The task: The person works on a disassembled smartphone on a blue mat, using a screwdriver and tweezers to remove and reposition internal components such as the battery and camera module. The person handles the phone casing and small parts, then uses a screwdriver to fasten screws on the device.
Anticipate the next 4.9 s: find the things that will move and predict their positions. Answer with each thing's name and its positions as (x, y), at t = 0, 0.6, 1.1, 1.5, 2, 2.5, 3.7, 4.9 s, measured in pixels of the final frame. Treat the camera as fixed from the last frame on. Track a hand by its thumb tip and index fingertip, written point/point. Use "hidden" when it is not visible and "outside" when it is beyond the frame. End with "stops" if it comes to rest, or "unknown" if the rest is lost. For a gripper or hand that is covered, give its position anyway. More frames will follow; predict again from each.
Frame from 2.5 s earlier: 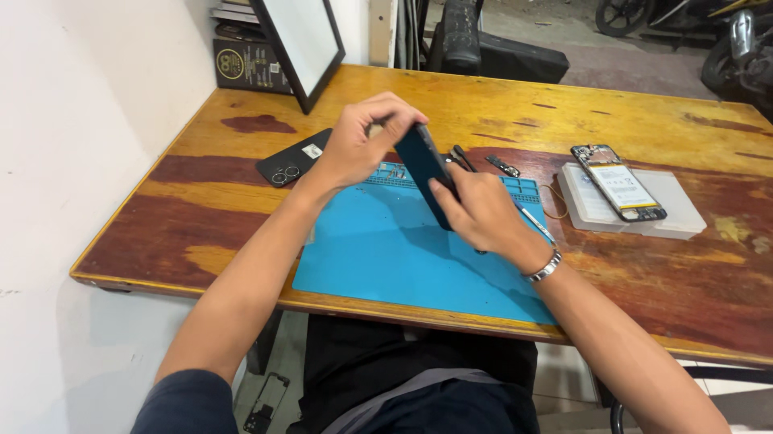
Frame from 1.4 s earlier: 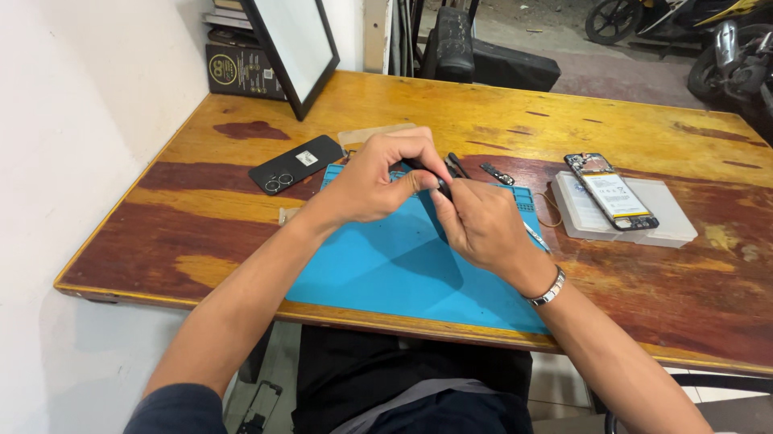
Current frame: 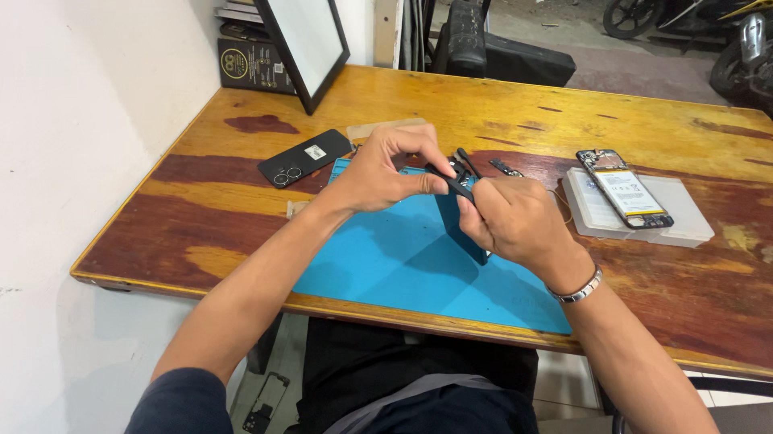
black opened smartphone with exposed battery: (459, 217) (433, 200) (431, 204) (436, 200) (444, 183) (445, 186) (400, 245) (402, 253)
left hand: (447, 194)/(447, 177) (418, 142)/(433, 156) (403, 161)/(445, 130) (414, 125)/(427, 131) (428, 154)/(434, 149) (432, 164)/(431, 158) (398, 125)/(392, 139) (418, 197)/(423, 185)
right hand: (459, 198)/(492, 212) (405, 238)/(444, 201) (413, 219)/(447, 180) (421, 205)/(437, 180) (445, 179)/(452, 171) (442, 178)/(440, 161) (394, 280)/(385, 225) (469, 183)/(467, 172)

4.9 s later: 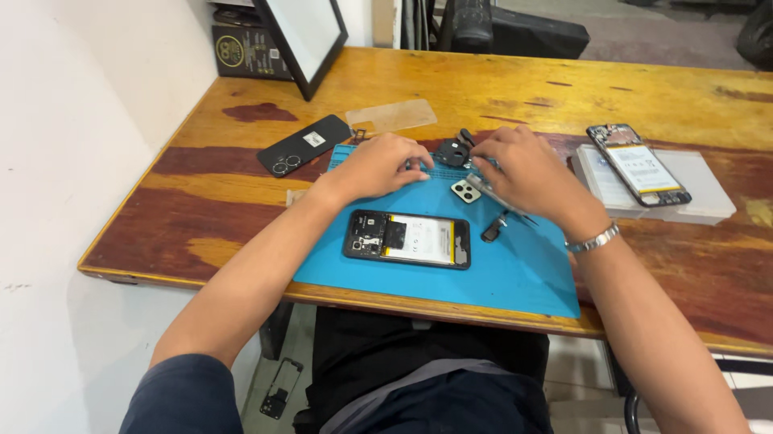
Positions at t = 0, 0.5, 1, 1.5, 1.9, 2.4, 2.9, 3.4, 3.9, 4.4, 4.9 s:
grey precision screwdriver: (496, 197) (494, 198) (491, 198) (489, 140) (497, 124) (492, 123) (478, 129) (474, 132) (474, 133) (475, 132) (481, 139)
left hand: (422, 181)/(427, 169) (414, 179)/(419, 173) (423, 178)/(415, 172) (432, 159)/(430, 152) (449, 167)/(453, 150) (437, 149)/(446, 155) (431, 149)/(439, 165) (433, 151)/(440, 166) (437, 154)/(442, 168) (442, 156)/(445, 171) (450, 188)/(454, 184)
right hand: (474, 165)/(472, 153) (472, 185)/(481, 165) (467, 188)/(476, 184) (491, 130)/(486, 100) (508, 108)/(514, 77) (504, 113)/(528, 81) (487, 120)/(508, 93) (483, 123)/(503, 96) stops

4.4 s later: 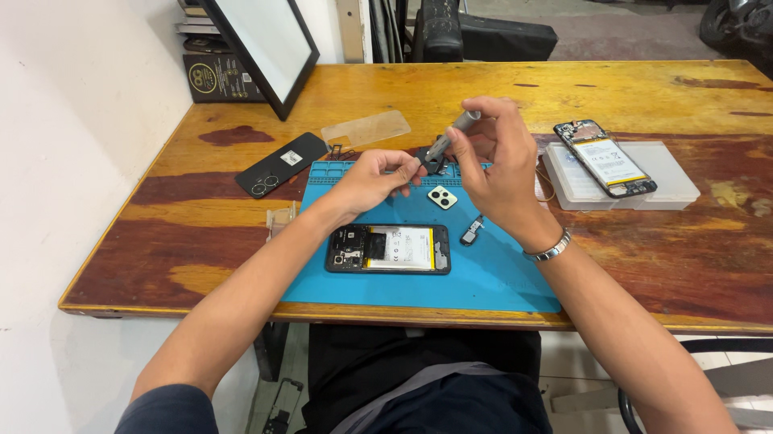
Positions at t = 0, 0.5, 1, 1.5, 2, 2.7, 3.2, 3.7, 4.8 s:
left hand: (419, 164)/(425, 178) (431, 194)/(434, 190) (423, 200)/(429, 187) (390, 182)/(390, 176) (377, 210)/(379, 201) (403, 168)/(393, 182) (416, 175)/(417, 178) (417, 178)/(422, 181) (418, 171)/(416, 186)

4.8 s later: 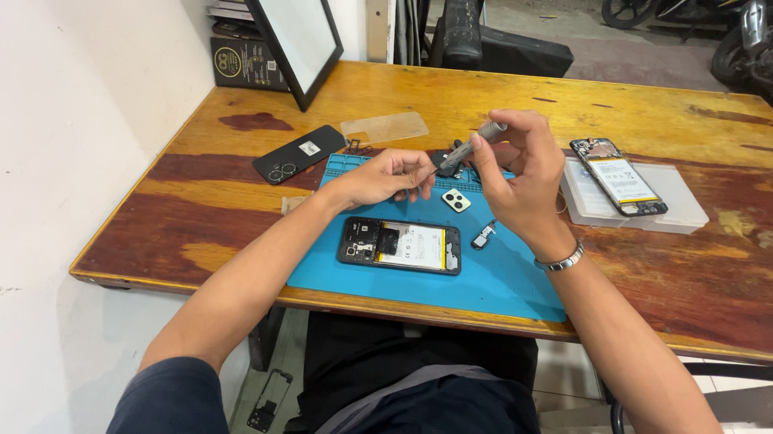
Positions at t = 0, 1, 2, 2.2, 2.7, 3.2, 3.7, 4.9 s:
grey precision screwdriver: (463, 152) (461, 153) (461, 153) (461, 153) (472, 151) (473, 176) (476, 187) (475, 190)
left hand: (431, 173)/(427, 188) (431, 176)/(431, 187) (434, 175)/(432, 189) (434, 177)/(433, 190) (445, 187)/(451, 191) (466, 218)/(464, 211) (470, 178)/(470, 202) (473, 185)/(465, 214)
right hand: (476, 140)/(494, 114) (476, 140)/(493, 115) (476, 138)/(491, 116) (475, 138)/(491, 114) (479, 139)/(506, 111) (475, 163)/(492, 137) (479, 172)/(496, 148) (480, 177)/(494, 158)

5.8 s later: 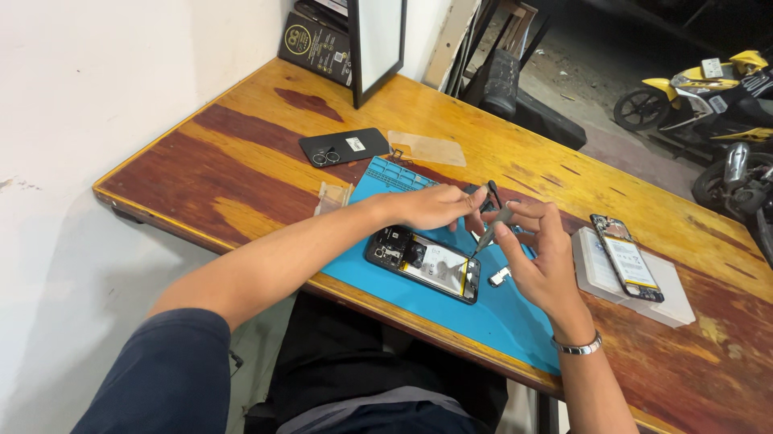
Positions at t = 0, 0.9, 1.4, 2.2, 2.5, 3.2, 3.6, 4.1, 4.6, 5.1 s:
grey precision screwdriver: (493, 231) (502, 244) stops
left hand: (484, 194)/(475, 233) (470, 218)/(452, 220) (435, 231)/(450, 237) (465, 229)/(459, 223) (471, 220)/(454, 220) (465, 224)/(469, 223) (478, 214)/(461, 221) (477, 194)/(465, 214) stops
right hand: (499, 230)/(512, 212) (525, 226)/(510, 213) (526, 223)/(513, 213) (520, 220)/(513, 209) (510, 220)/(502, 212) (518, 207)/(511, 209) (513, 207)/(512, 210) (499, 217)/(509, 223) (508, 210)/(507, 217) (508, 212)/(502, 223)

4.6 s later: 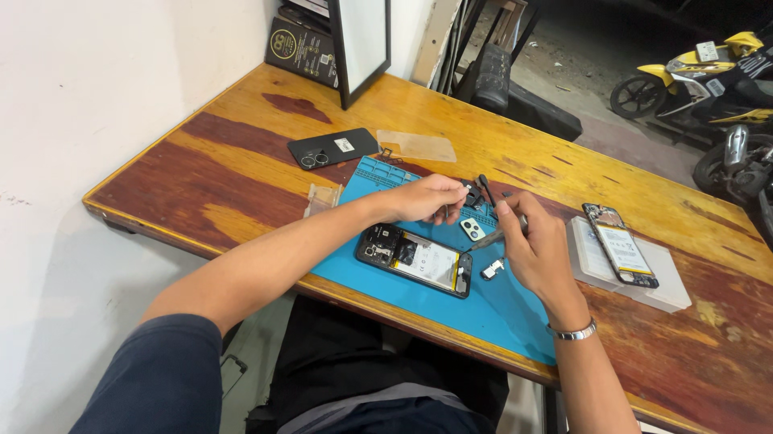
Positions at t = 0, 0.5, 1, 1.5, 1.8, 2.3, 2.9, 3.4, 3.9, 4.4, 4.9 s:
grey precision screwdriver: (493, 236) (492, 238) (491, 238) (491, 237) (489, 240) (497, 219) (497, 218) (504, 217) (511, 246) (494, 262) (493, 265)
left hand: (466, 190)/(455, 209) (468, 192)/(456, 213) (466, 194)/(454, 216) (467, 198)/(451, 217) (468, 201)/(451, 220) (462, 198)/(449, 220) (463, 201)/(447, 221) (467, 205)/(456, 224) (479, 236)/(469, 285) (472, 273)/(461, 294) (472, 279)/(459, 299)
right hand: (500, 203)/(499, 210) (499, 205)/(495, 216) (492, 206)/(490, 214) (497, 206)/(493, 214) (486, 214)/(491, 213) (493, 207)/(501, 208) (493, 207)/(503, 212) (502, 203)/(511, 208) (506, 214)/(517, 227) (485, 234)/(496, 244) (477, 242)/(487, 251)

